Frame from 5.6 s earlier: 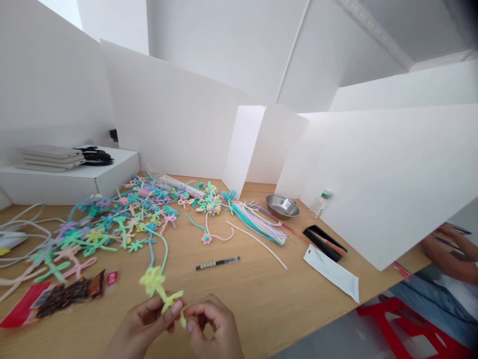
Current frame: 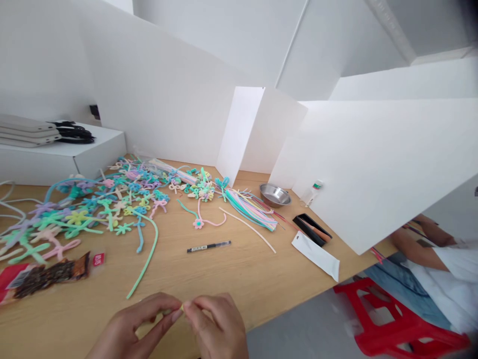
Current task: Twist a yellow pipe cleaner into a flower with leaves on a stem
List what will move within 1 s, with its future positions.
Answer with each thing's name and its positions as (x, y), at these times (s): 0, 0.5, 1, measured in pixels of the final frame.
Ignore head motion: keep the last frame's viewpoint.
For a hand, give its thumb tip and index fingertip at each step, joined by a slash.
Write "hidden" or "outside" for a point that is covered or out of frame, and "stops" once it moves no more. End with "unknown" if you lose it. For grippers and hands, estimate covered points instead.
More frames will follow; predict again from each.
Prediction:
yellow pipe cleaner flower: (170, 313) (157, 327) (102, 338)
left hand: (181, 315)/(183, 313) (181, 321)/(185, 325) unknown
right hand: (194, 311)/(188, 304) (189, 315)/(183, 309) (181, 311)/(176, 323)

